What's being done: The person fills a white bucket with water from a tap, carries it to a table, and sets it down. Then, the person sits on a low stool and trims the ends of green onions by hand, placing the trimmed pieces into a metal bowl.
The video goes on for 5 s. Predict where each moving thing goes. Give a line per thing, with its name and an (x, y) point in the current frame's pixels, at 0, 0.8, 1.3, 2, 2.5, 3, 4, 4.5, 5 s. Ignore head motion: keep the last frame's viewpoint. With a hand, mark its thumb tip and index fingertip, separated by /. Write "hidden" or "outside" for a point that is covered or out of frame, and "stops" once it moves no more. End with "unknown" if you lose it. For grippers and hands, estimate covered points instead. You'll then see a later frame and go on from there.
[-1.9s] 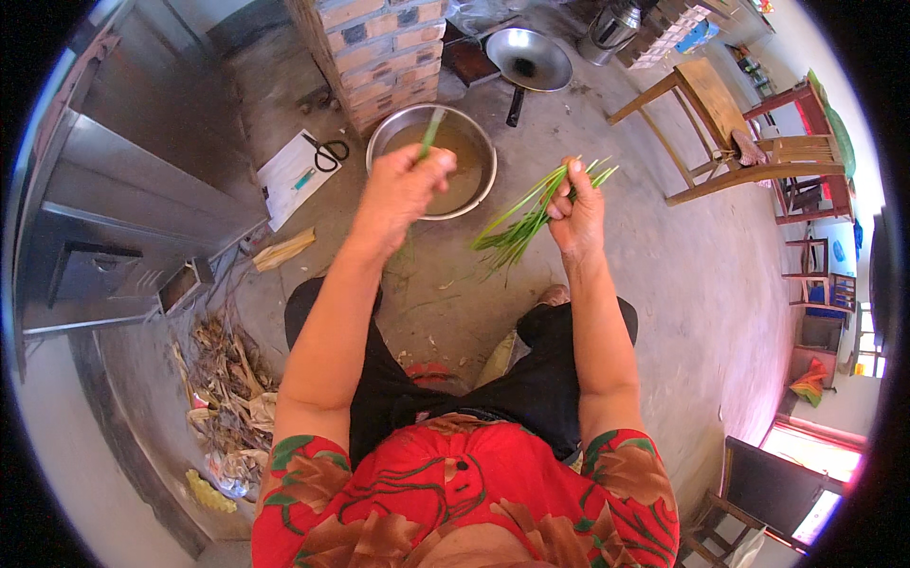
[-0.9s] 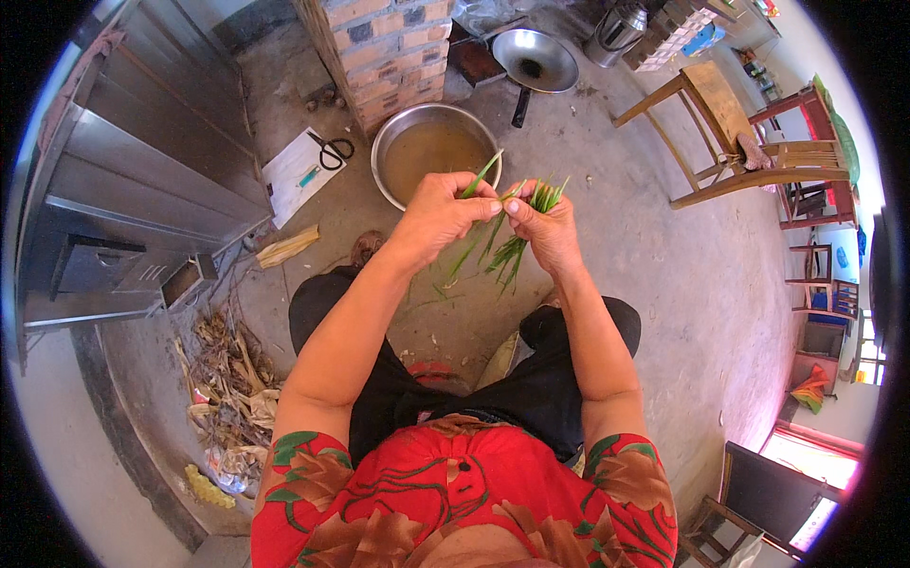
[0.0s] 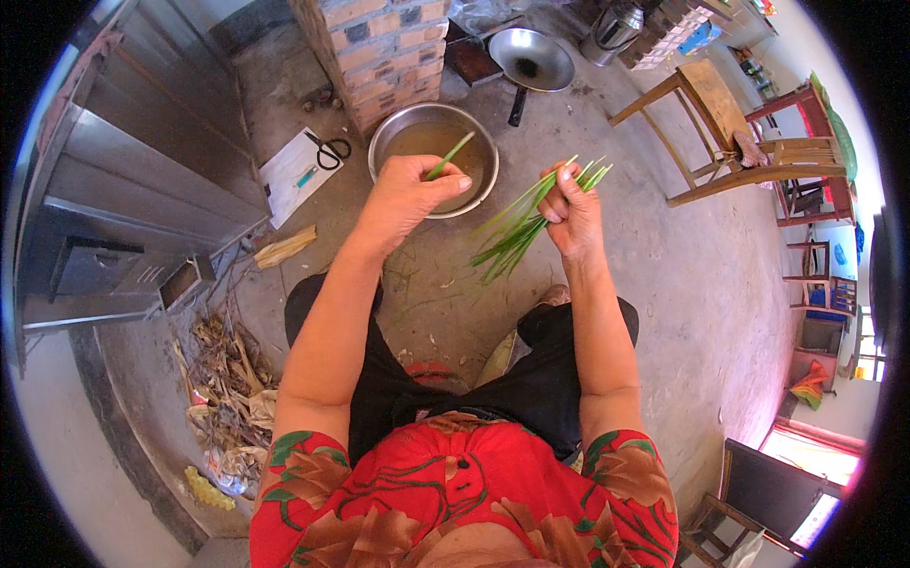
bunch of green onions: (535, 220) (554, 207) (553, 204) (529, 215) (528, 218) (524, 220) (529, 215) (530, 221) (525, 226)
loose green onion leaves: (444, 160) (442, 172) (431, 168) (478, 196) (476, 198) (479, 185) (449, 163) (443, 169) (470, 189)
left hand: (468, 179)/(463, 182) (457, 195)/(457, 196) (447, 194)/(445, 185) (503, 233)/(491, 222) (500, 226)/(492, 216) (500, 203)/(501, 210) (481, 181)/(474, 188) (473, 192)/(465, 185) (491, 219)/(485, 217)
right hand: (567, 172)/(563, 173) (609, 163)/(599, 163) (611, 163)/(606, 167) (565, 167)/(567, 172) (568, 168)/(565, 172) (578, 167)/(570, 169) (585, 167)/(580, 167) (582, 169)/(570, 165) (566, 170)/(556, 170)

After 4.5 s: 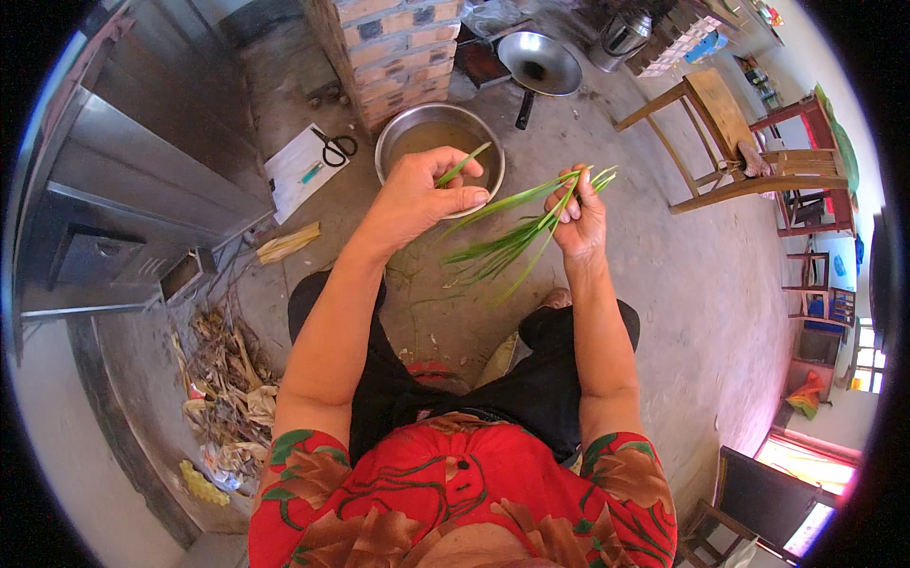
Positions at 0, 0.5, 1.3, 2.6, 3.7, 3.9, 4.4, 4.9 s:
bunch of green onions: (537, 224) (533, 228) (539, 217) (544, 219) (553, 208) (556, 209) (519, 244) (516, 238)
loose green onion leaves: (455, 169) (481, 190) (426, 151) (476, 184) (456, 172) (462, 182) (476, 188) (496, 208)
left hand: (485, 193)/(476, 186) (501, 221)/(495, 218) (455, 160)/(453, 166) (496, 203)/(497, 215) (456, 198)/(465, 199) (476, 208)/(478, 190) (499, 214)/(496, 191) (512, 220)/(511, 208)
right hand: (591, 174)/(579, 170) (575, 175)/(565, 175) (599, 171)/(585, 169) (613, 170)/(599, 167) (631, 166)/(620, 164) (633, 166)/(621, 161) (547, 180)/(535, 177) (515, 198)/(514, 195)

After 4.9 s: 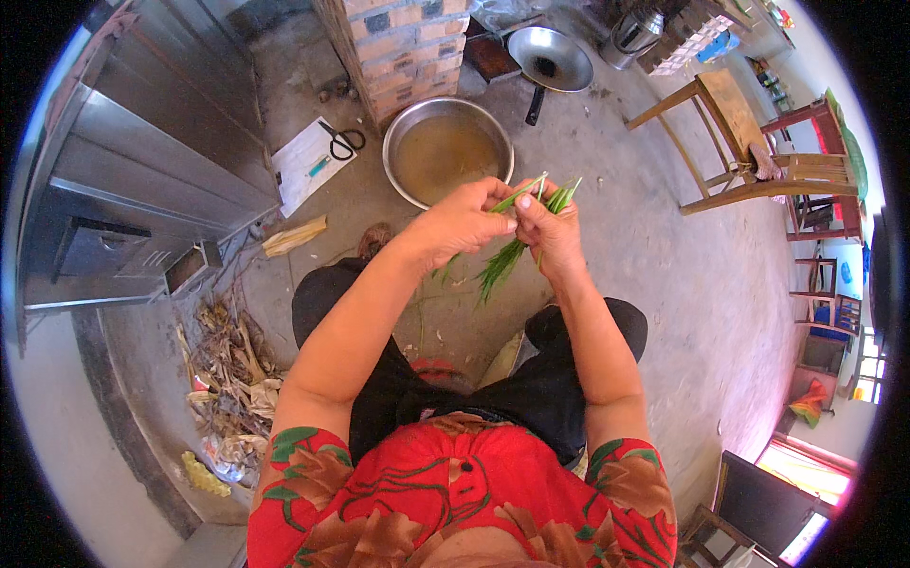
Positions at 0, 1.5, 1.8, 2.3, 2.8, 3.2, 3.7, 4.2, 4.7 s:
bunch of green onions: (523, 236) (596, 208) (561, 228) (527, 238) (513, 242) stops
left hand: (519, 218)/(518, 205) (505, 210)/(485, 236) (484, 228)/(465, 216) (515, 204)/(514, 197) (510, 195)/(514, 180) (496, 203)/(497, 189) (496, 201)/(493, 199) (497, 195)/(493, 196) (483, 202)/(473, 207)
right hand: (523, 195)/(522, 192) (654, 170)/(652, 177) (582, 178)/(586, 180) (509, 209)/(514, 203) (511, 205)/(513, 207) (497, 214)/(506, 218) (496, 218)/(504, 221) (497, 218)/(508, 221) (526, 204)/(526, 213)

